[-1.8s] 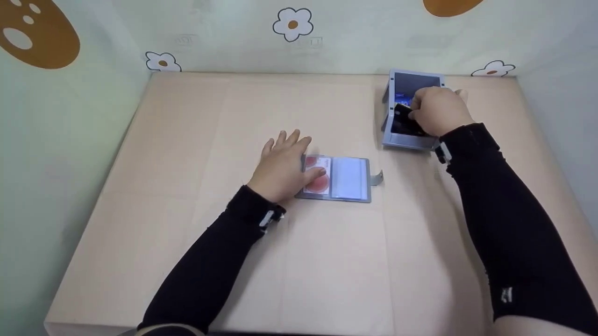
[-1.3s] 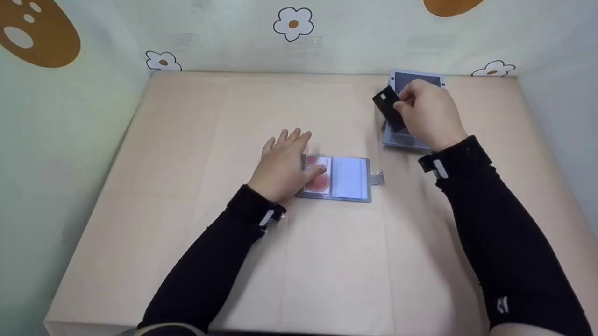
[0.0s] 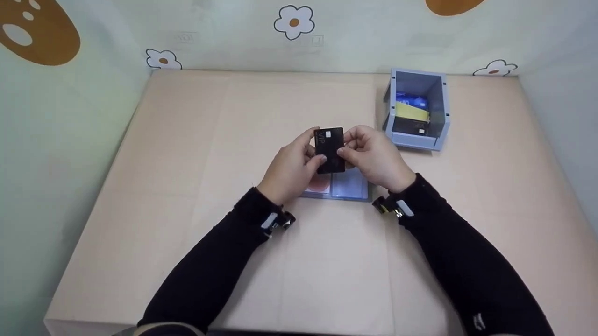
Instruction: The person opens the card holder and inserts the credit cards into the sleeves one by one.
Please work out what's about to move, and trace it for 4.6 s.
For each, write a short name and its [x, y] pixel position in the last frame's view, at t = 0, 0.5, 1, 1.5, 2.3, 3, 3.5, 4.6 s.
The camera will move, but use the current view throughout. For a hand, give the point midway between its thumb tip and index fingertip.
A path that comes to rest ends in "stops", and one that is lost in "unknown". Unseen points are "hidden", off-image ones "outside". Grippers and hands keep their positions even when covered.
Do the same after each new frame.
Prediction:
black credit card: [329, 150] [328, 155] [328, 165] [323, 172] [326, 173] [337, 176] [341, 176] [346, 177]
left hand: [317, 144] [319, 147] [321, 154] [317, 160] [320, 168] [326, 177] [328, 181] [332, 186]
right hand: [338, 151] [356, 154] [358, 171] [353, 179] stops

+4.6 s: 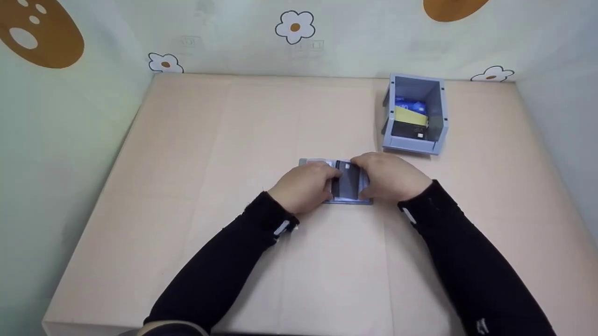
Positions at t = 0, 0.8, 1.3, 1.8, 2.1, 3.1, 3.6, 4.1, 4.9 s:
right hand: [354, 185] [353, 185] [353, 181] [356, 188] [358, 184] [351, 183] [352, 184] [353, 184] [348, 166]

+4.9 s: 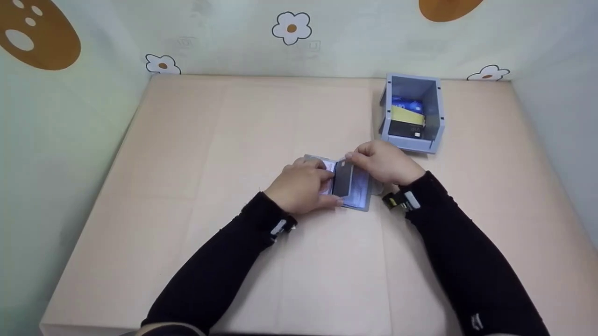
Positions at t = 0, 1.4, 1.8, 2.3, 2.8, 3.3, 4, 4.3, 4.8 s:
black credit card: [406, 130] hidden [397, 129] [396, 128] [396, 127] stops
left hand: [334, 192] [313, 178] [312, 182] [314, 187] [317, 182] stops
right hand: [346, 165] [384, 126] [395, 127] [401, 132] [404, 128] [402, 126] [399, 124] stops

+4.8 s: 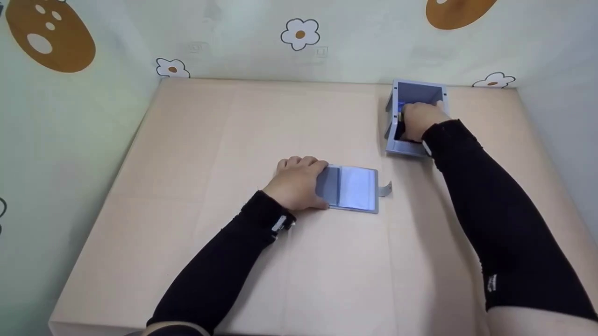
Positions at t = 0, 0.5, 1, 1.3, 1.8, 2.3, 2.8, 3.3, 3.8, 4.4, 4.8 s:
black credit card: [401, 129] [407, 117] [414, 111] [370, 158] [355, 182] [350, 183] [348, 182] stops
right hand: [403, 130] [404, 123] [413, 97] [371, 143] [352, 171] [350, 172] [348, 174] [347, 172] [350, 175] [350, 177] [351, 180]

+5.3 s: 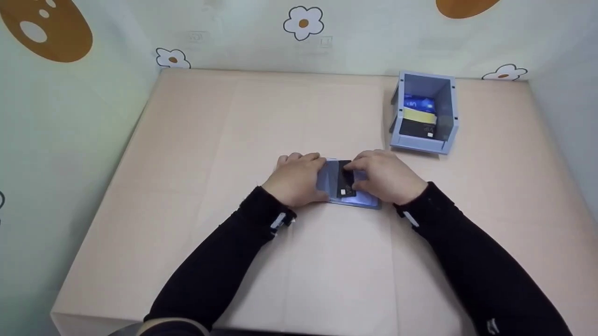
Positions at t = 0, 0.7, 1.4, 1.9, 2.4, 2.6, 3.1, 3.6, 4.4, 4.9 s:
black credit card: [344, 178] [342, 180] [338, 180] [331, 180] stops
right hand: [347, 182] [345, 188] [343, 191] [339, 187] [342, 177] [362, 159] [410, 123] [414, 134] [412, 131] [413, 128]

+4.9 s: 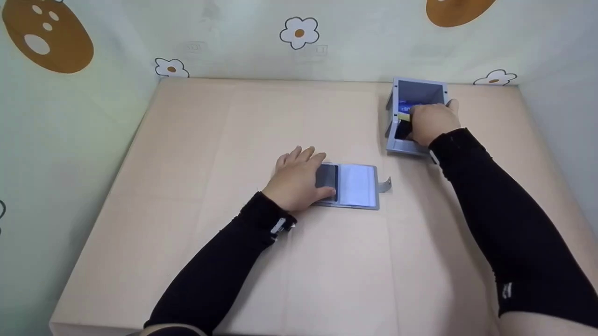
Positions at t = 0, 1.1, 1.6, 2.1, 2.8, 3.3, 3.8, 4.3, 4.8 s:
black credit card: [405, 129] [416, 110] [366, 138] [347, 152] [336, 160] [332, 169] [331, 175] [332, 178] [332, 180]
right hand: [408, 133] [420, 111] [373, 138] [352, 148] [345, 156] [356, 171] [360, 184] [364, 188] [364, 189]

